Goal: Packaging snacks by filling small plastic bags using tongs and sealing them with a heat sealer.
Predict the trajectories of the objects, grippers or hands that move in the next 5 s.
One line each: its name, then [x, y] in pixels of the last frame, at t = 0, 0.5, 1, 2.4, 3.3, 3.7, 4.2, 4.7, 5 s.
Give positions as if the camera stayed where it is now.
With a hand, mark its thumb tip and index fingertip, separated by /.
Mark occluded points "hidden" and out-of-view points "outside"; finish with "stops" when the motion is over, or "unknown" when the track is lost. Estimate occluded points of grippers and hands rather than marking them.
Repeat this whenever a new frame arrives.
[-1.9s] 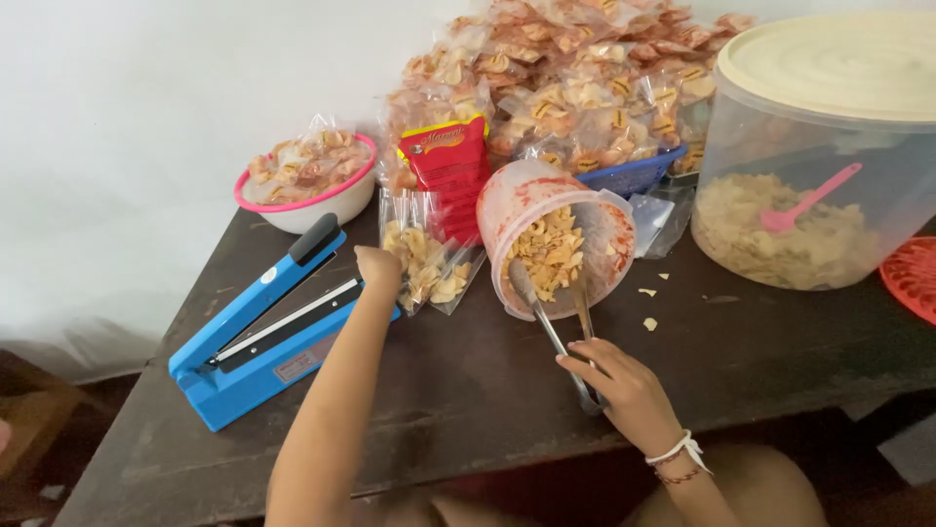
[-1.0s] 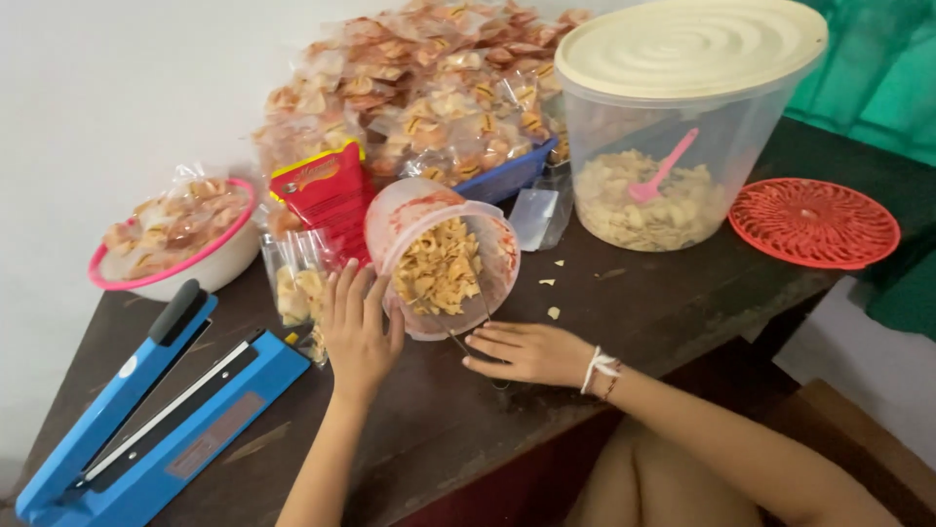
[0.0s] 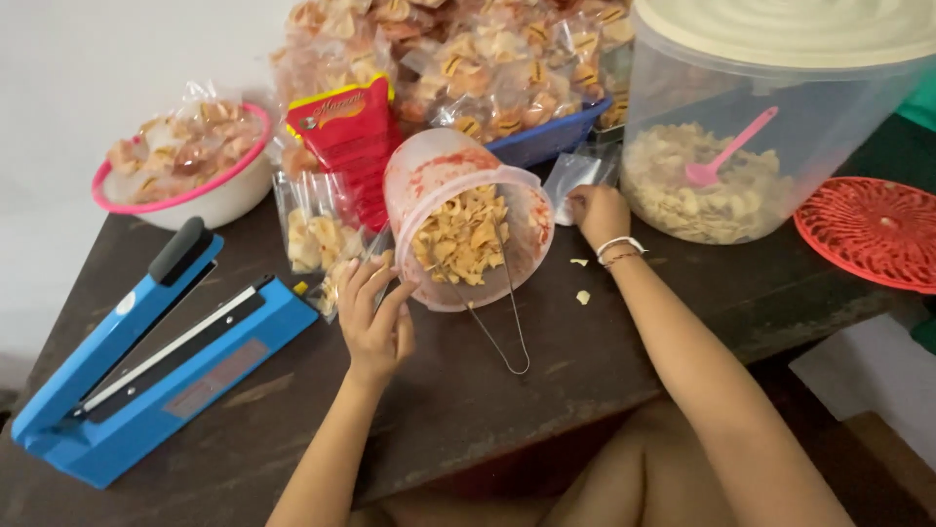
metal tongs: [490, 300] [490, 300] [490, 300] [490, 300] [490, 300] [490, 300] [490, 300] [490, 300] [494, 253]
small clear plastic bag: [573, 184] [467, 273] [429, 321] [431, 321] [443, 340] [449, 344] [419, 338] [360, 331] [359, 324]
left hand: [396, 301]/[416, 282] [414, 324]/[422, 263] [450, 313]/[447, 300] [448, 338]/[441, 321] [448, 370]/[451, 323] [455, 373]/[460, 327] [411, 369]/[427, 320] [361, 318]/[369, 278] [357, 307]/[363, 271]
right hand: [573, 202]/[568, 197] [489, 283]/[475, 271] [489, 295]/[472, 300] [464, 308]/[442, 307] [471, 352]/[436, 332] [465, 353]/[425, 338] [499, 297]/[475, 304] [509, 317]/[465, 338] [500, 280]/[462, 258]

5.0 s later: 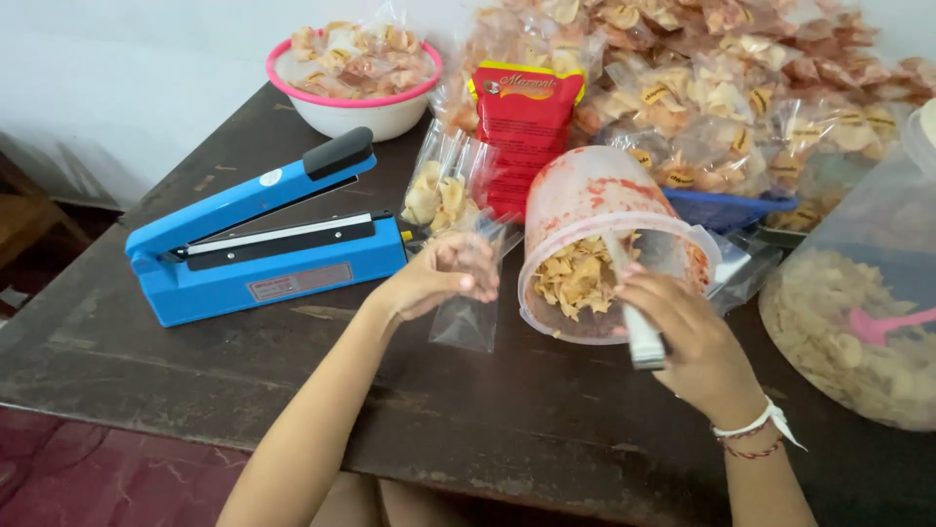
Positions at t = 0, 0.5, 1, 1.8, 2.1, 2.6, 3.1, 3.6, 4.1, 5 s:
metal tongs: [632, 300] [656, 307] [668, 305] [824, 332] [678, 273] [483, 295] [482, 240] [643, 359] [607, 298] [796, 301]
small clear plastic bag: [468, 300] [466, 326] [472, 335] [501, 347] [507, 346] [511, 345] [514, 347] [484, 293] [488, 325] [491, 352]
oval yellow chip: hidden hidden hidden hidden hidden hidden [509, 367] [487, 314] [481, 347] [483, 374]
left hand: [475, 284]/[492, 252] [480, 314]/[509, 283] [491, 345]/[519, 318] [536, 355]/[549, 320] [539, 353]/[548, 315] [542, 348]/[545, 335] [542, 357]/[556, 319] [483, 268]/[497, 229] [499, 312]/[519, 275] [506, 356]/[536, 326]
right hand: [627, 330]/[611, 292] [629, 312]/[655, 300] [650, 310]/[664, 301] [754, 341]/[747, 293] [611, 336]/[622, 272] [508, 323]/[503, 276] [500, 282]/[511, 266] [614, 361]/[629, 342] [609, 316]/[594, 297] [812, 303]/[828, 287]

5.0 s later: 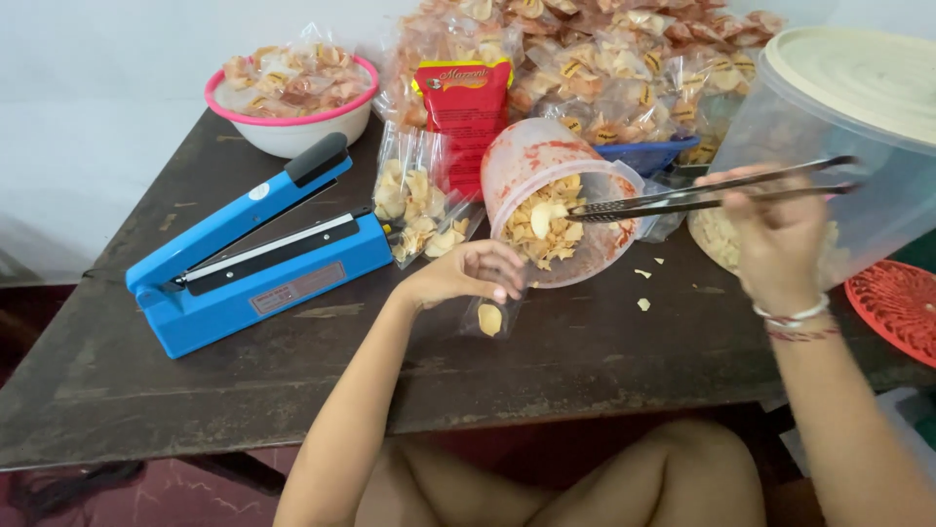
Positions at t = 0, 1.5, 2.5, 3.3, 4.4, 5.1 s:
metal tongs: [709, 193] [706, 194] [555, 267] [557, 281] stops
small clear plastic bag: [493, 297] [503, 321] [493, 271] [509, 268] [523, 260] [525, 256]
oval yellow chip: [490, 318] [492, 347] [490, 299] [501, 300] [516, 286] [518, 274]
curled pale chip: [546, 217] [540, 292] [513, 220] [529, 228] [531, 240] [530, 250]
left hand: [506, 297]/[524, 267] [514, 326]/[541, 305] [506, 255]/[514, 227] [531, 253]/[535, 222] [530, 248]/[530, 226] [527, 234]/[534, 234]
right hand: [720, 191]/[727, 177] [691, 219]/[675, 182] [564, 292]/[532, 292] [542, 228]/[545, 217] [552, 239]/[555, 234] [544, 247]/[547, 242]

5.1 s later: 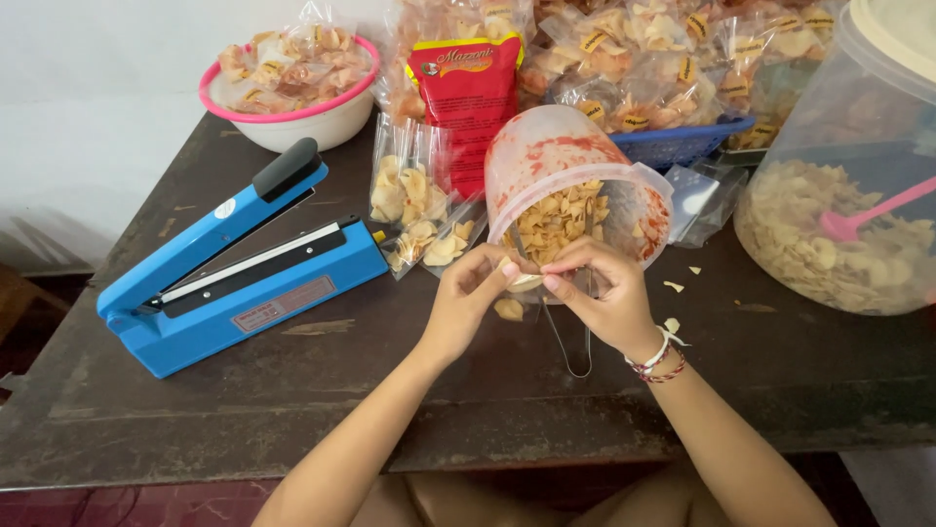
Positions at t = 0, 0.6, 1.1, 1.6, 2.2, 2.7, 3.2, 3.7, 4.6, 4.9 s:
small clear plastic bag: [518, 287] [517, 295] [527, 283] [529, 285] [518, 275] [532, 266] [535, 274] [525, 286] [542, 277] [536, 275]
oval yellow chip: [509, 309] [510, 317] [521, 309] [527, 314] [504, 306] [524, 292] [526, 301] [511, 315] [531, 317] hidden
curled pale chip: [524, 280] [522, 296] [533, 285] [527, 276] [522, 284] [534, 264] [539, 281] [529, 287] [545, 284] [536, 280]
left hand: [519, 261]/[529, 260] [529, 275]/[519, 278] [524, 267]/[525, 258] [506, 250]/[526, 238] [523, 268]/[518, 252] [532, 270]/[528, 232] [526, 277]/[526, 262] [528, 272]/[527, 247] [544, 295]/[523, 225] [545, 285]/[538, 243]
right hand: [540, 276]/[545, 269] [536, 276]/[535, 268] [556, 258]/[555, 250] [550, 256]/[551, 249] [534, 272]/[533, 262] [558, 247]/[555, 222] [539, 269]/[546, 246] [538, 271]/[543, 266] [564, 255]/[565, 251] [558, 258]/[560, 236]

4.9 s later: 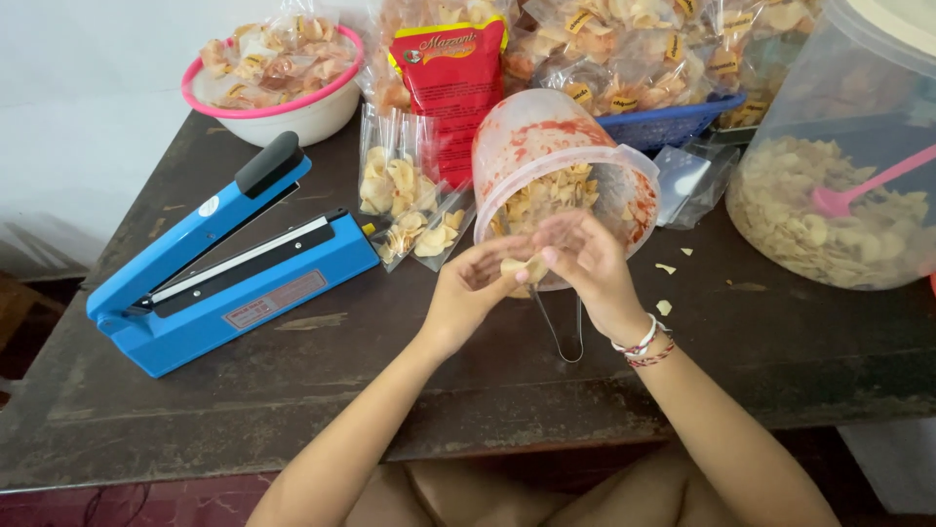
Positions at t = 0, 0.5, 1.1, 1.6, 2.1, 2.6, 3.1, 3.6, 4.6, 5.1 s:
metal tongs: [556, 288] [556, 288] [556, 288] [556, 288] [570, 253] [605, 244] [620, 218] [593, 263] [606, 239] [592, 224]
small clear plastic bag: [522, 263] [523, 260] [481, 244] [419, 213] [418, 216] [420, 215] [427, 216] [433, 230] [443, 253] [443, 257]
oval yellow chip: hidden hidden hidden [437, 236] [436, 245] [436, 240] [435, 249] [430, 268] [437, 284] [439, 289]
curled pale chip: [522, 268] [525, 264] [493, 245] [413, 204] [420, 215] [425, 208] [433, 215] [439, 239] [452, 261] [455, 265]
left hand: [531, 273]/[524, 230] [513, 260]/[517, 242] [501, 267]/[498, 224] [414, 210]/[408, 182] [413, 204]/[410, 192] [426, 211]/[408, 194] [429, 219]/[416, 191] [435, 245]/[437, 204] [444, 265]/[462, 222] [448, 268]/[463, 226]
right hand: [543, 245]/[546, 222] [529, 254]/[541, 224] [580, 221]/[567, 203] [588, 336]/[535, 326] [577, 285]/[566, 276] [609, 249]/[614, 235] [616, 221]/[629, 206] [595, 270]/[593, 260] [603, 243]/[615, 222] [599, 226]/[599, 212]

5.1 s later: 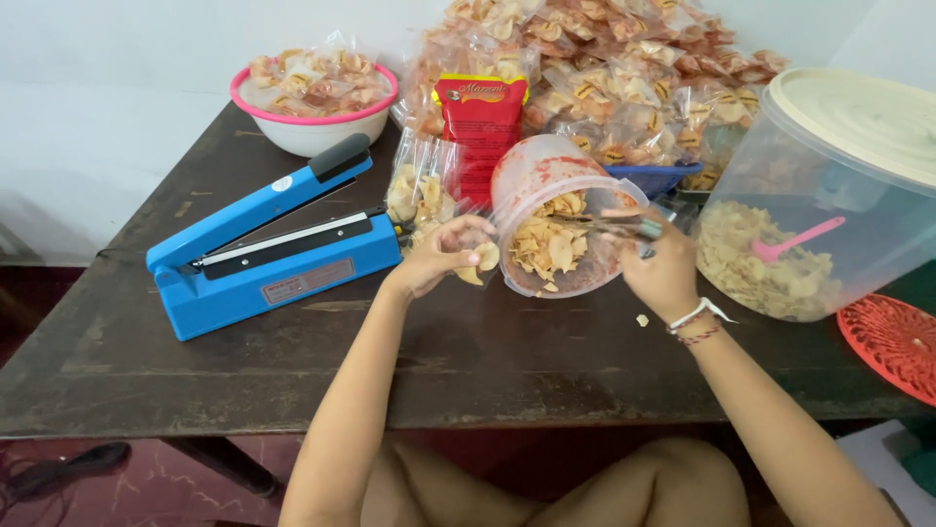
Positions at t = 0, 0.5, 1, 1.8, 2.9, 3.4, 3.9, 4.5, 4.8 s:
metal tongs: [607, 225] [619, 228] [633, 246] [768, 144] [675, 127] [600, 130] [582, 217] [568, 282] [575, 274]
small clear plastic bag: [477, 249] [481, 251] [485, 256] [503, 270] [526, 255] [537, 267] [493, 228] [459, 220] [453, 224]
oval yellow chip: [469, 275] [471, 276] [472, 281] [471, 292] [488, 284] [514, 294] hidden hidden hidden
curled pale chip: [486, 256] [487, 258] [491, 263] [497, 280] [513, 270] [533, 278] hidden hidden hidden
large pale chip: hidden hidden hidden [587, 226] [597, 229] [571, 235] [493, 209] hidden hidden
left hand: [482, 256]/[494, 226] [484, 260]/[495, 230] [487, 266]/[500, 235] [491, 276]/[512, 255] [513, 274]/[526, 246] [529, 281]/[546, 249] [485, 228]/[497, 202] [462, 209]/[454, 194] [449, 234]/[426, 202]
right hand: [607, 232]/[610, 219] [615, 242]/[624, 219] [647, 248]/[666, 241] [801, 130]/[804, 95] [708, 95]/[730, 65] [604, 114]/[598, 113] unknown

